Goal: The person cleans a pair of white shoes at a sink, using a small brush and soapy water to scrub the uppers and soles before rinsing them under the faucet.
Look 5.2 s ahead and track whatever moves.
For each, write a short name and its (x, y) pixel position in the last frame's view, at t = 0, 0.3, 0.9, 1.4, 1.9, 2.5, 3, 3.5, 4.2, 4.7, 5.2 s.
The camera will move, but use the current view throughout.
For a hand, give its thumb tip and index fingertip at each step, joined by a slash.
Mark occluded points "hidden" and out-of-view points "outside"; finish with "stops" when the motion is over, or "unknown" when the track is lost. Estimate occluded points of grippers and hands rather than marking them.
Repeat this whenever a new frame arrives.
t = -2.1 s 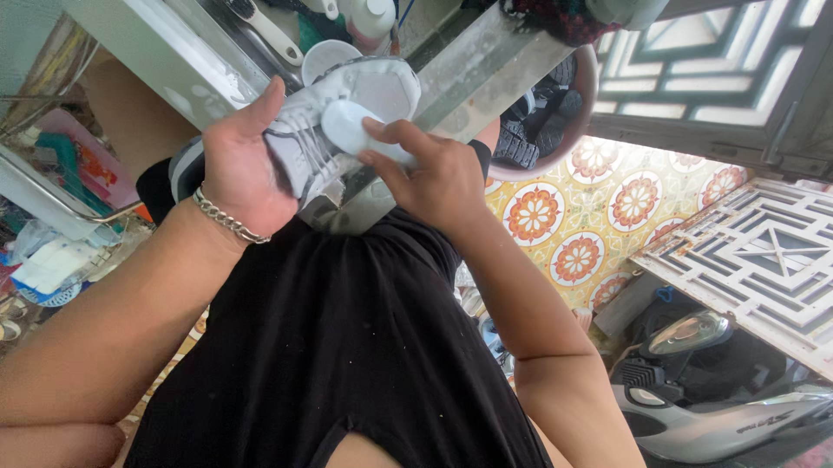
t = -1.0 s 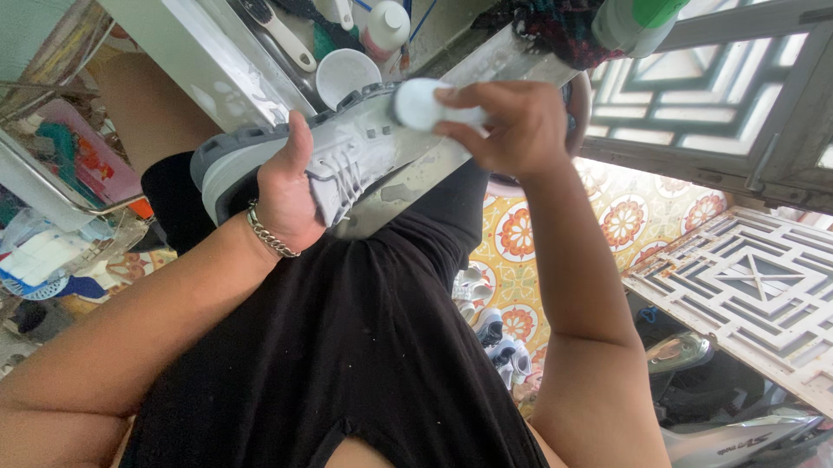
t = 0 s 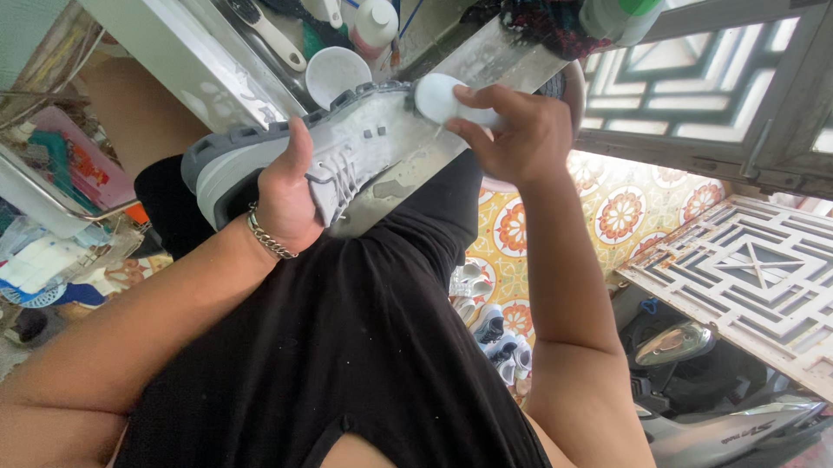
white sneaker with gray sole: (319, 149) (312, 139) (304, 131) (311, 138) (313, 136) (309, 132) (315, 139) (323, 132) (329, 116) (329, 123) (248, 79)
white round-headed brush: (449, 101) (448, 101) (429, 104) (407, 97) (331, 176) (313, 162) (358, 136) (312, 132) (319, 138) (376, 150) (472, 35)
left hand: (290, 116)/(377, 111) (313, 159)/(363, 135) (336, 175)/(350, 145) (381, 222)/(383, 164) (390, 239)/(378, 220) (387, 238)/(391, 215) (393, 237)/(386, 183) (398, 240)/(364, 224) (401, 237)/(383, 229) (400, 233)/(394, 206) (254, 109)/(289, 117)
right hand: (446, 117)/(461, 90) (442, 119)/(466, 106) (419, 116)/(438, 103) (401, 118)/(423, 98) (349, 201)/(352, 170) (340, 189)/(333, 155) (354, 150)/(363, 126) (335, 163)/(337, 131) (339, 168)/(346, 138) (378, 169)/(380, 136) (464, 58)/(488, 29)

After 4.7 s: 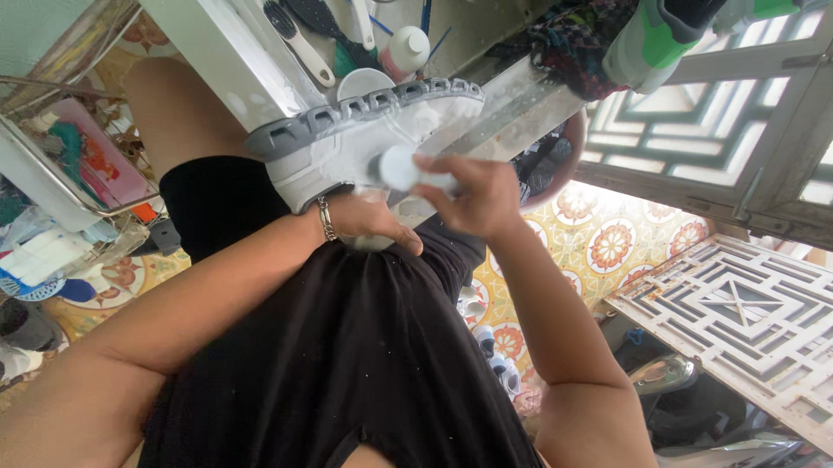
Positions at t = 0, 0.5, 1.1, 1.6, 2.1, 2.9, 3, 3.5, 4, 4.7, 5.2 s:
white sneaker with gray sole: (358, 137) (293, 92) (246, 84) (316, 172) (318, 188) (323, 187) (318, 187) (319, 188) (329, 192) (325, 196) (319, 210)
white round-headed brush: (410, 169) (512, 73) (472, 90) (442, 103) (409, 147) (442, 131) (401, 157) (409, 155) (458, 121) (399, 158) (443, 136)
left hand: (418, 248)/(411, 220) (297, 120)/(324, 129) (232, 66)/(241, 35) (370, 175)/(381, 96) (378, 185)/(400, 131) (382, 185)/(396, 113) (385, 190)/(402, 116) (382, 185)/(397, 119) (385, 185)/(395, 119) (393, 188)/(401, 132) (390, 191)/(395, 156)
right hand: (410, 187)/(416, 156) (502, 92)/(527, 69) (365, 115)/(351, 97) (448, 144)/(456, 102) (416, 173)/(432, 151) (427, 162)/(445, 137) (418, 172)/(436, 147) (419, 181)/(432, 154) (437, 149)/(457, 126) (422, 173)/(436, 145) (443, 163)/(461, 138)

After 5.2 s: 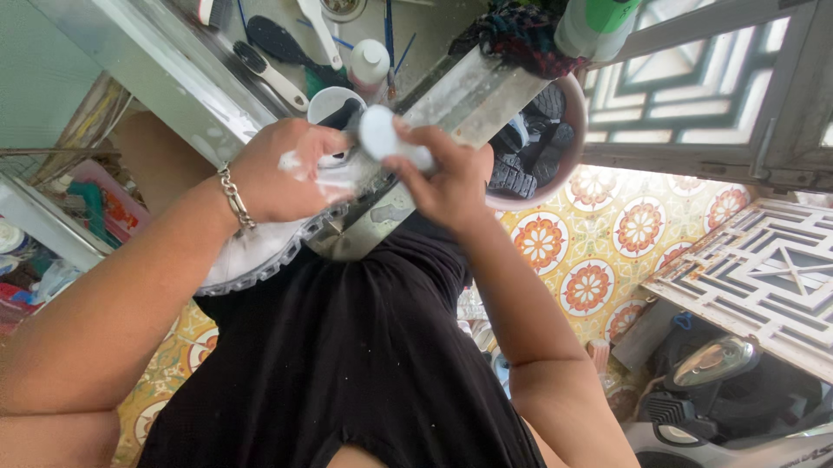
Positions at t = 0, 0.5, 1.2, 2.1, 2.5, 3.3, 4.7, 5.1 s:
white sneaker with gray sole: (284, 227) (330, 92) (341, 131) (333, 134) (329, 127) (336, 142) (334, 133) (322, 128)
white round-headed brush: (388, 138) (433, 124) (387, 178) (367, 171) (339, 197) (374, 128) (375, 177) (379, 175)
left hand: (349, 199)/(351, 165) (376, 140)/(374, 99) (354, 212)/(348, 153) (351, 232)/(333, 186) (358, 221)/(345, 180) (353, 217)/(341, 173) (355, 245)/(330, 177) (361, 241)/(338, 161)
right hand: (393, 163)/(406, 136) (427, 154)/(453, 127) (396, 193)/(409, 162) (365, 190)/(378, 164) (357, 209)/(365, 175) (366, 157)/(378, 132) (370, 199)/(378, 165) (372, 208)/(381, 178)

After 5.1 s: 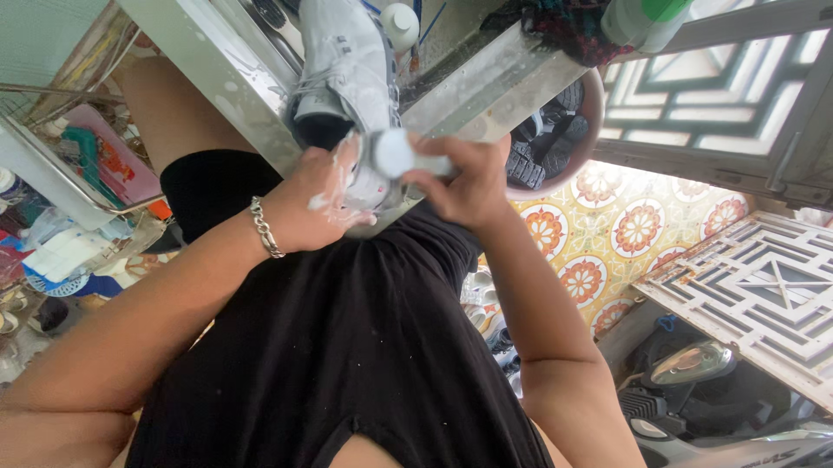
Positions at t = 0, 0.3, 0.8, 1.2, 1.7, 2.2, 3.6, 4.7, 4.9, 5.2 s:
white sneaker with gray sole: (345, 97) (348, 85) (349, 79) (366, 73) (360, 71) (359, 79) (357, 77) (223, 109) (220, 127) (262, 109)
white round-headed brush: (402, 155) (384, 178) (458, 137) (414, 170) (461, 140) (468, 143) (447, 157) hidden hidden (424, 68)
left hand: (373, 221)/(358, 135) (380, 200)/(369, 157) (413, 176)/(399, 150) (408, 165)/(417, 119) (410, 171)/(407, 153) (420, 174)/(404, 150) (406, 169)/(399, 141) (231, 142)/(230, 128) (172, 85)/(246, 99) (91, 49)/(290, 50)
right hand: (392, 189)/(404, 158) (392, 205)/(403, 177) (441, 161)/(461, 145) (421, 188)/(445, 172) (444, 166)/(468, 148) (452, 161)/(474, 143) (442, 170)/(463, 148) (348, 92)/(346, 84) (397, 99)/(392, 85) (436, 132)/(440, 66)

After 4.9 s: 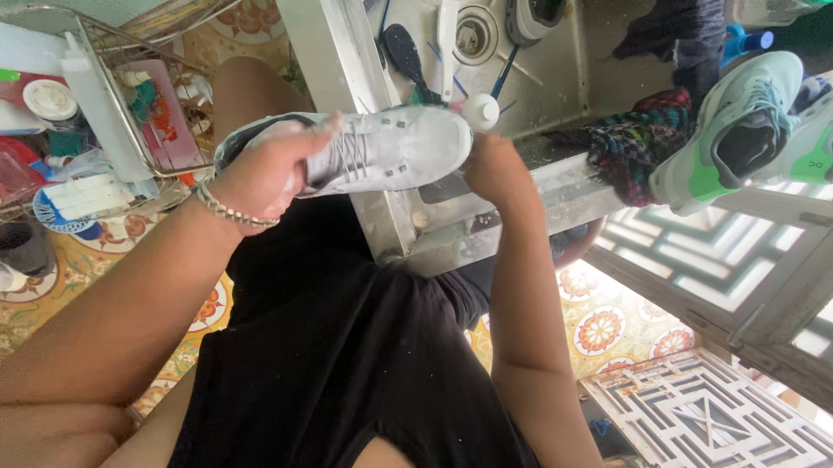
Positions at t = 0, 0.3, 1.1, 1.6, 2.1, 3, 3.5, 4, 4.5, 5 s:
white sneaker with gray sole: (345, 153) (406, 164) (451, 174) (460, 165) (474, 167) (470, 166) (464, 164) (462, 165) (477, 166) (472, 161)
white round-headed brush: hidden (529, 172) (507, 185) (482, 197) (487, 182) (445, 219) (503, 187) (503, 204) (460, 229) (466, 205)
left hand: (333, 113)/(369, 135) (320, 86)/(438, 121) (353, 95)/(488, 138) (358, 81)/(495, 137) (399, 105)/(496, 133) (356, 86)/(491, 144) (353, 88)/(491, 139) (351, 92)/(491, 148) (375, 116)/(490, 145) (356, 91)/(499, 147)
right hand: (465, 163)/(463, 149) (512, 218)/(541, 172) (474, 198)/(493, 182) (470, 210)/(489, 192) (469, 206)/(488, 190) (444, 222)/(460, 200) (470, 209)/(489, 190) (475, 213)/(494, 195) (450, 232)/(471, 215) (449, 223)/(469, 202)

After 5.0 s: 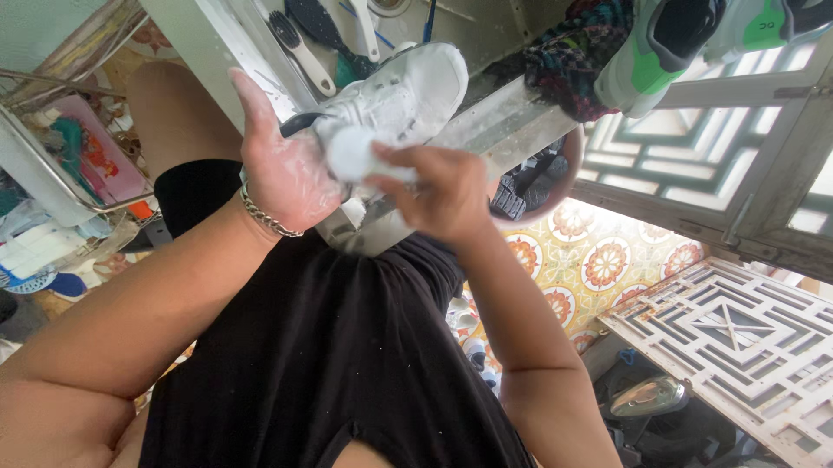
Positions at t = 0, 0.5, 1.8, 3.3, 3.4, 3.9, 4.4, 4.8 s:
white sneaker with gray sole: (375, 110) (370, 124) outside (242, 4) (257, 31) (334, 119) (391, 104) (410, 102)
white round-headed brush: (361, 155) (414, 103) (386, 39) outside outside hidden hidden hidden
white rectangular scrub brush: hidden hidden hidden hidden hidden hidden (466, 76) (451, 66)
left hand: (227, 67)/(396, 88) (224, 68)/(383, 75) outside (243, 53)/outside (267, 84)/outside (336, 150)/(371, 62) (427, 48)/(442, 5) outside
right hand: (378, 184)/(390, 156) (395, 135)/(414, 110) (301, 136)/(359, 33) (369, 116)/(368, 101) (365, 117)/(363, 101) (406, 125)/(395, 102) (466, 124)/(533, 32) (465, 93)/(498, 22)

